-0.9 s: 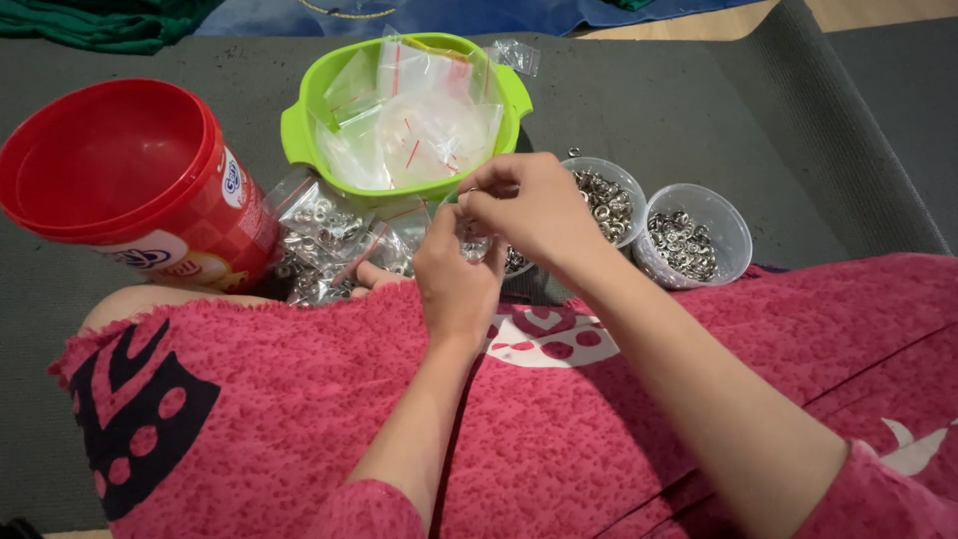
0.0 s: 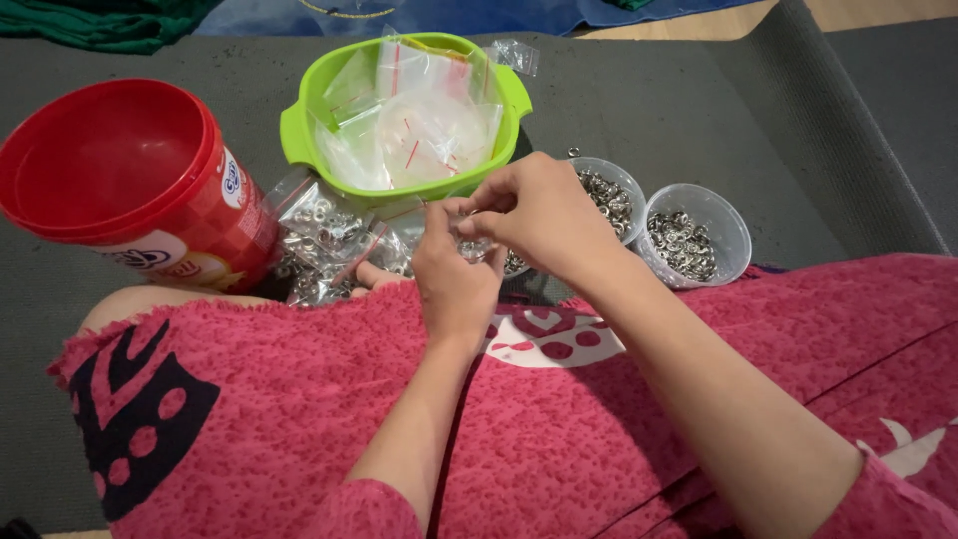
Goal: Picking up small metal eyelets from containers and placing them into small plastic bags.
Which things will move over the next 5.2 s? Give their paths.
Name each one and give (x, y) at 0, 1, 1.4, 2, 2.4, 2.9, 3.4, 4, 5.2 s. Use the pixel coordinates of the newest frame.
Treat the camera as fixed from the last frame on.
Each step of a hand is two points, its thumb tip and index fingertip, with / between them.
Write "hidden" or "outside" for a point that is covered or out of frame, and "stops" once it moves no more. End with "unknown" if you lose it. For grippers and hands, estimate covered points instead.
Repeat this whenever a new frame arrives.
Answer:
pinch of small metal eyelets: hidden hidden hidden (673, 223) (485, 207) (487, 211) (484, 215) hidden hidden
left hand: (495, 249)/(470, 213) (494, 245)/(473, 215) (494, 231)/(476, 211) (505, 233)/(494, 212) (510, 246)/(492, 224) (514, 251)/(486, 222) (509, 244)/(487, 226) (498, 246)/(488, 226) (488, 232)/(474, 216)
right hand: (470, 227)/(464, 219) (479, 228)/(462, 212) (667, 249)/(663, 234) (669, 222)/(676, 220) (486, 215)/(478, 205) (495, 220)/(485, 207) (490, 225)/(483, 218) (489, 232)/(479, 228) (521, 244)/(518, 257)

